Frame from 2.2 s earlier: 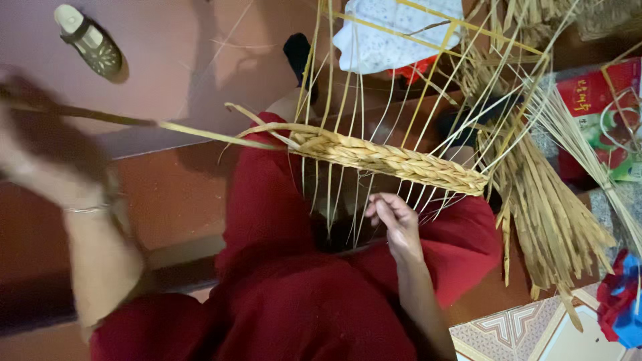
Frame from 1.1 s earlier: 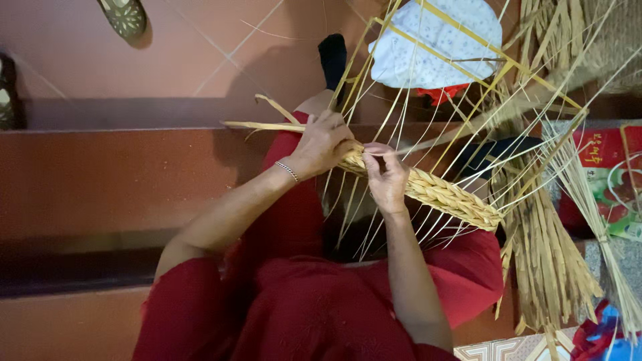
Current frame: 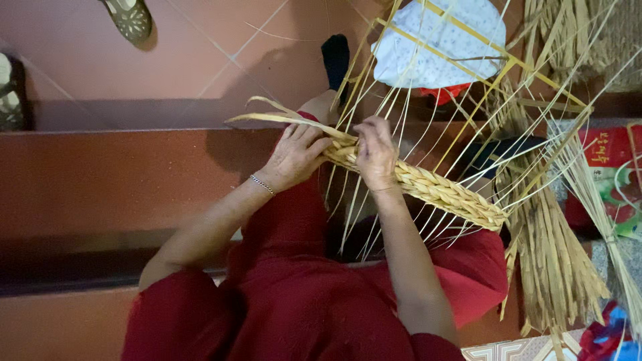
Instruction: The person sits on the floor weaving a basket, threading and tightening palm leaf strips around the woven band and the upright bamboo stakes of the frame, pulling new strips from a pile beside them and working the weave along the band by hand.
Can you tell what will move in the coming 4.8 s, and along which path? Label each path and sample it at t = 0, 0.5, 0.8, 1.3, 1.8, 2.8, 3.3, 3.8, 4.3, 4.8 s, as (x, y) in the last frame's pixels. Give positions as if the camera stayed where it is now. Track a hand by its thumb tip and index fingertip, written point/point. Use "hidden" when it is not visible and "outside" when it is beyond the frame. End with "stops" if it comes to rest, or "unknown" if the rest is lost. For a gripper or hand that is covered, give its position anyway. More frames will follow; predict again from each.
dried palm leaf strip: (286, 119) (323, 149) (227, 123) (306, 55) (299, 44) (306, 129) (293, 125) (262, 86) (380, 75) (337, 89)
left hand: (327, 158)/(330, 145) (318, 157)/(315, 146) (292, 122)/(283, 117) (347, 138)/(345, 137) (334, 112)/(336, 118) (313, 125)/(313, 116) (312, 141)/(311, 128) (314, 102)/(317, 94) (348, 117)/(345, 107) (333, 117)/(330, 110)
right hand: (361, 135)/(359, 128) (361, 139)/(354, 128) (346, 151)/(344, 140) (361, 140)/(362, 136) (358, 139)/(355, 132) (357, 132)/(359, 133) (357, 130)/(373, 122) (341, 139)/(343, 128) (360, 130)/(364, 131) (349, 132)/(363, 117)

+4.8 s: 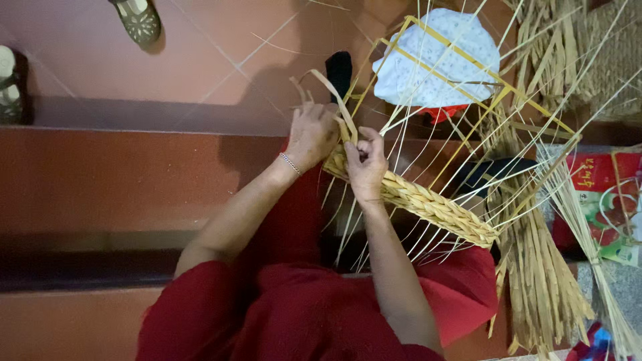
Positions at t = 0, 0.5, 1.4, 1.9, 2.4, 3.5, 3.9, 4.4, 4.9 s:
dried palm leaf strip: (339, 102) (356, 81) (340, 101) (341, 99) (332, 101) (271, 89) (362, 151) (391, 217) (392, 219)
left hand: (334, 129)/(331, 122) (345, 126)/(352, 120) (331, 107)/(330, 103) (326, 94)/(319, 98) (329, 103)/(321, 83) (234, 55)/(262, 73) (386, 202)/(399, 186) (328, 139)/(330, 148) (347, 133)/(346, 129)
right hand: (349, 144)/(363, 130) (355, 137)/(357, 125) (377, 179)/(375, 172) (368, 190)/(368, 184) (366, 185)/(365, 179) (366, 162)/(363, 151) (385, 152)/(360, 158) (367, 160)/(370, 158) (371, 156)/(372, 158)

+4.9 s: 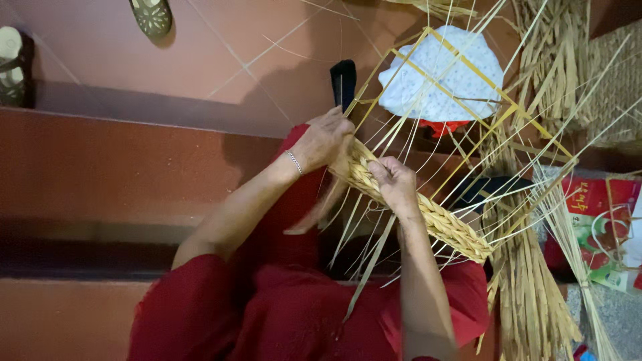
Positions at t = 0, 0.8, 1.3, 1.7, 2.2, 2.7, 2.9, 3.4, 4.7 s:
dried palm leaf strip: (387, 229) (383, 225) (383, 235) (380, 233) (378, 236) (373, 240) (376, 239) (434, 169) (397, 170)
left hand: (349, 140)/(348, 136) (349, 136)/(342, 126) (358, 133)/(366, 139) (350, 141)/(357, 124) (346, 145)/(351, 126) (348, 141)/(356, 130) (347, 144)/(358, 135) (353, 159)/(359, 148) (360, 134)/(352, 133)
right hand: (371, 165)/(372, 167) (367, 172)/(363, 175) (369, 140)/(371, 130) (386, 141)/(389, 125) (405, 175)/(396, 176) (398, 207)/(393, 197) (371, 211)/(372, 197) (431, 170)/(427, 159) (388, 180)/(395, 168)

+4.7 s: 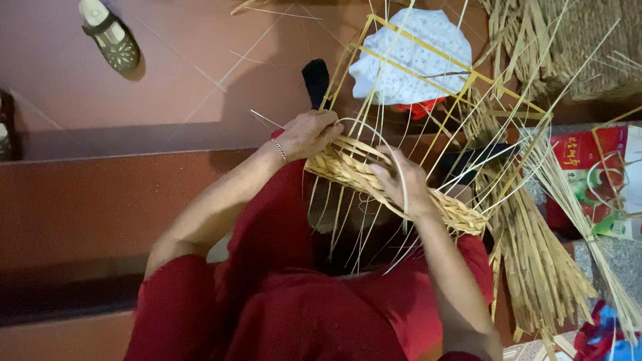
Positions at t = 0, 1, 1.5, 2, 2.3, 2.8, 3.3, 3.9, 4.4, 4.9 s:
partly woven basket on yellow frame: (403, 169) (402, 168) (403, 169) (402, 170) (402, 169) (396, 170) (384, 173) (380, 171) (393, 170) (398, 170)
long dried palm leaf strip: hidden hidden hidden hidden hidden hidden hidden (479, 249) (516, 250) (392, 233)
left hand: (338, 128)/(330, 128) (336, 137)/(343, 116) (337, 153)/(343, 148) (355, 149)/(342, 150) (341, 148)/(339, 143) (339, 139)/(337, 135) (325, 139)/(324, 134) (319, 139)/(317, 132) (334, 139)/(328, 139) (333, 145)/(331, 139)
right hand: (374, 168)/(379, 155) (375, 187)/(375, 182) (385, 161)/(389, 159) (387, 161)/(388, 161) (374, 158)/(378, 160) (374, 176)/(381, 185) (496, 261)/(496, 265) (471, 290)/(474, 286) (550, 296)/(553, 302) unknown

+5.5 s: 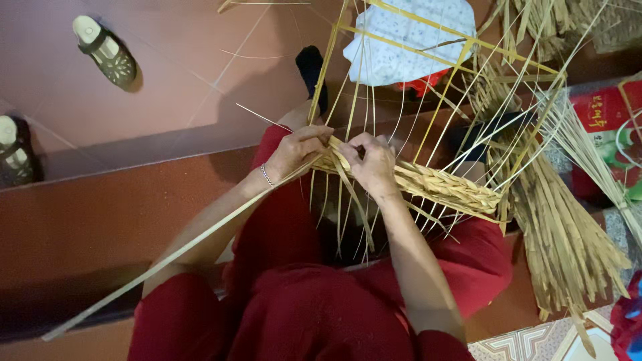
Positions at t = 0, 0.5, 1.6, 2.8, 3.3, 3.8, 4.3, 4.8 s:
long dried palm leaf strip: (246, 209) (338, 142) (438, 159) (412, 221) (444, 218) (463, 167) (477, 143) (463, 175)
left hand: (325, 153)/(323, 150) (332, 145)/(328, 140) (340, 156)/(350, 143) (355, 130)/(347, 120) (353, 135)/(354, 134) (348, 153)/(361, 147) (361, 162)/(354, 157) (359, 146)/(354, 145)
right hand: (343, 150)/(353, 149) (348, 146)/(352, 144) (384, 145)/(382, 139) (367, 167)/(377, 177) (371, 188)/(388, 175) (396, 148)/(393, 141) (392, 145)/(398, 141) (375, 164)/(382, 154)

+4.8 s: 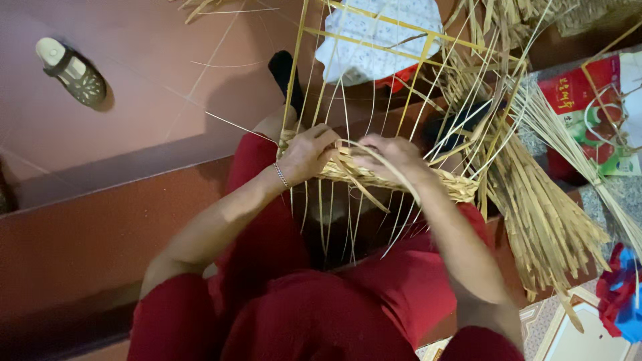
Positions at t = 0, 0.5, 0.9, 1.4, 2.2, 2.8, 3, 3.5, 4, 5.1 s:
long dried palm leaf strip: (441, 165) (441, 171) (470, 188) (472, 191) (475, 180) (476, 187) (475, 187) (477, 187) (475, 201) (461, 215)
left hand: (339, 145)/(334, 145) (338, 136)/(332, 130) (341, 136)/(334, 111) (343, 138)/(339, 136) (342, 163)/(347, 146) (349, 149)/(350, 141) (346, 158)/(347, 152) (350, 161)/(350, 154) (350, 139)/(340, 139) (352, 143)/(355, 143)
right hand: (356, 162)/(362, 151) (348, 158)/(362, 164) (411, 170)/(420, 184) (421, 182)/(438, 177) (380, 151)/(368, 145) (374, 148)/(376, 150) (361, 151)/(371, 147) (361, 149)/(374, 147) (363, 166)/(375, 174) (392, 181)/(390, 174)

